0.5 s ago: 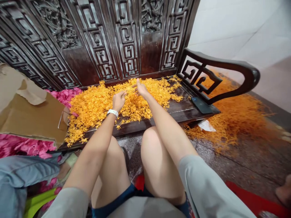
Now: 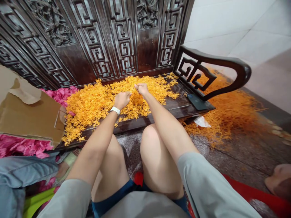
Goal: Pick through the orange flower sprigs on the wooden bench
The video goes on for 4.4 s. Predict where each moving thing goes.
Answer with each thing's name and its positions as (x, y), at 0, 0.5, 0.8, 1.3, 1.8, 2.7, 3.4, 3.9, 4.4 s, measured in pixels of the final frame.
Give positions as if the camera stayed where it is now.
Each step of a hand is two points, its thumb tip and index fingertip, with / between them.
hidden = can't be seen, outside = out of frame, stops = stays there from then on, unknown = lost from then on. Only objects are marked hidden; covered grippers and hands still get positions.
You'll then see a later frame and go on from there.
orange flower sprig: (132, 90) (140, 91) (133, 89) (130, 88) (124, 89) (120, 87) (127, 83) (116, 86) (122, 87)
left hand: (130, 93)/(129, 98) (137, 91)/(138, 94) (132, 90)/(133, 93) (128, 92)/(128, 95) (121, 91)/(123, 93) (116, 85)/(121, 88) (127, 86)/(124, 93) (116, 88)/(116, 83) (121, 92)/(124, 82)

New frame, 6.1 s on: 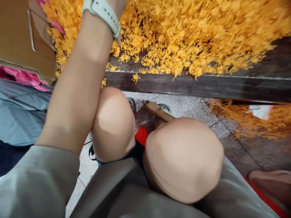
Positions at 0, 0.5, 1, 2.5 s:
right hand: (144, 109)/(143, 106) (140, 109)/(142, 110) (168, 29)/(170, 26) unknown

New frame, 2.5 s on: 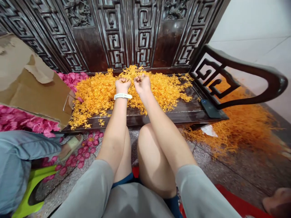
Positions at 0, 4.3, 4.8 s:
branched orange flower stem: hidden (123, 60) (112, 60)
right hand: (138, 75)/(142, 74) (137, 84)/(138, 78) (137, 81)/(138, 84)

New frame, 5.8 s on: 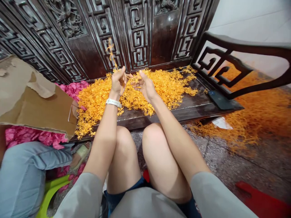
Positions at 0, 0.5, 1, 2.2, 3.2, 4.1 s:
branched orange flower stem: (115, 64) (122, 68) (103, 77) (105, 73) (102, 73) (146, 66)
left hand: (121, 63)/(122, 77) (134, 72)/(125, 74) (113, 73)/(109, 80) (117, 69)/(112, 78) (107, 70)/(107, 72) (132, 74)/(138, 73)
right hand: (140, 68)/(131, 75) (134, 76)/(135, 85) (122, 102)/(124, 106) (151, 64)/(146, 75) (146, 82)/(156, 75) (153, 71)/(156, 72)

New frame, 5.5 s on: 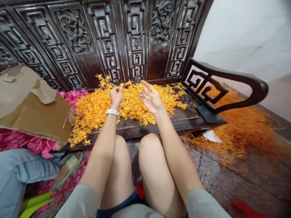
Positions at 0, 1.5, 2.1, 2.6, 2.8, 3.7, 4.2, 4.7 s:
branched orange flower stem: (110, 85) (136, 93) (136, 94) (138, 94) (139, 94) (115, 85) (123, 84) (138, 88)
left hand: (123, 86)/(123, 90) (138, 92)/(138, 94) (140, 93)/(139, 97) (142, 90)/(142, 90) (138, 88)/(139, 90) (116, 80)/(122, 88) (138, 89)/(134, 95) (145, 95)/(141, 95)
right hand: (142, 89)/(142, 87) (137, 88)/(141, 96) stops

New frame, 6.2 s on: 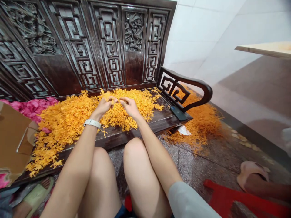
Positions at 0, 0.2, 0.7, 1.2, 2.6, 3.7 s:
branched orange flower stem: (114, 101) (113, 100) (112, 98) (97, 97) (109, 87) (105, 88)
left hand: (120, 101)/(117, 102) (119, 101)/(118, 101) (116, 101)/(115, 99) (107, 99)/(104, 97) (113, 90)/(114, 94) (109, 94)/(108, 96)
right hand: (120, 100)/(119, 99) (118, 102)/(118, 96) (115, 103)/(120, 108) (116, 140)/(115, 141) (128, 94)/(130, 95) (126, 96)/(130, 93)

